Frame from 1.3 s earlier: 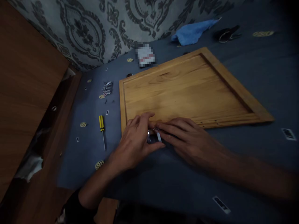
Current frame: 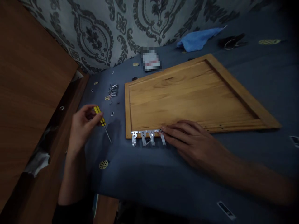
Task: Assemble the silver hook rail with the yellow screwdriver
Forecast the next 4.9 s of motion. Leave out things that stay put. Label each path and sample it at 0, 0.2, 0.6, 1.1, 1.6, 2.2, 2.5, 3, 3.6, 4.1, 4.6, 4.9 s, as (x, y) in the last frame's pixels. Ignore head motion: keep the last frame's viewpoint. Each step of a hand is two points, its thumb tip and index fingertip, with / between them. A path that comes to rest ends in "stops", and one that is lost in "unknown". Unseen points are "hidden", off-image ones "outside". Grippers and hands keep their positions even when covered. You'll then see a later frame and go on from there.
yellow and black screwdriver: (102, 121) (115, 110) (152, 112) (155, 113) (156, 113) (164, 110) (167, 108) (165, 107) (165, 110) (165, 111) (162, 111) (162, 111)
left hand: (104, 112)/(100, 107) (116, 101)/(106, 87) (155, 110)/(147, 94) (154, 112)/(155, 96) (161, 116)/(157, 96) (166, 115)/(165, 90) (169, 116)/(174, 88) (172, 117)/(171, 87) (171, 118)/(168, 91) (177, 120)/(164, 93) (177, 119)/(164, 93) (168, 116)/(167, 94)

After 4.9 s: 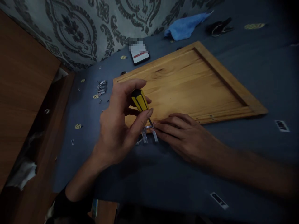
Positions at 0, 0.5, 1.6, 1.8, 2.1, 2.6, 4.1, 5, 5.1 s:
left hand: (155, 111)/(150, 87) (151, 111)/(156, 85) (150, 113)/(155, 86) (154, 113)/(156, 85) (157, 112)/(161, 90) (162, 116)/(156, 83) (153, 113)/(155, 83) (157, 112)/(154, 85) (156, 113)/(155, 86)

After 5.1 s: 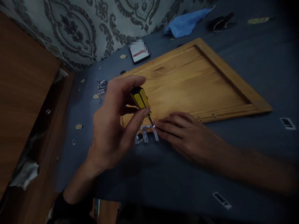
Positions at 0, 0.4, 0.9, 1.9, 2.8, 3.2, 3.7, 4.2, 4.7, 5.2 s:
left hand: (156, 112)/(154, 84) (157, 113)/(153, 82) (154, 110)/(156, 83) (150, 110)/(155, 87) (153, 111)/(154, 85) (157, 113)/(155, 86) (151, 112)/(156, 86) (156, 113)/(158, 88) (146, 107)/(150, 82) (151, 112)/(158, 89)

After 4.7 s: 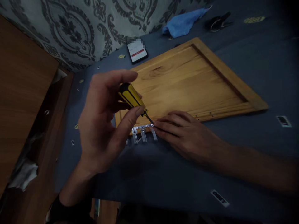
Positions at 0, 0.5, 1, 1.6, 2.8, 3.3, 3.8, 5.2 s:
yellow and black screwdriver: (137, 104) (143, 106) (145, 107) (135, 106) (142, 106) (143, 107) stops
left hand: (143, 106)/(146, 81) (148, 111)/(154, 88) (151, 111)/(157, 89) unknown

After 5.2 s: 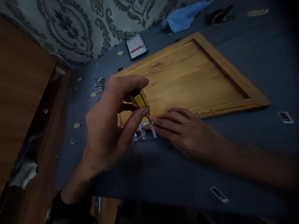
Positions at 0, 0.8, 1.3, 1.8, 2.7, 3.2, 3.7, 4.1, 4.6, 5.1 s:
left hand: (148, 108)/(160, 87) (148, 107)/(158, 85) (152, 110)/(157, 86) (155, 109)/(163, 93) (148, 108)/(163, 87) (153, 108)/(160, 95) unknown

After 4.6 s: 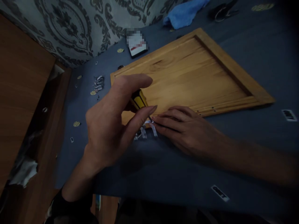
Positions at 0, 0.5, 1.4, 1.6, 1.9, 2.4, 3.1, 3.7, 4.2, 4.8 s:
yellow and black screwdriver: (143, 105) (138, 102) (141, 104) (142, 105) (144, 105) (135, 101) (142, 103) (143, 103) (135, 99) (143, 103)

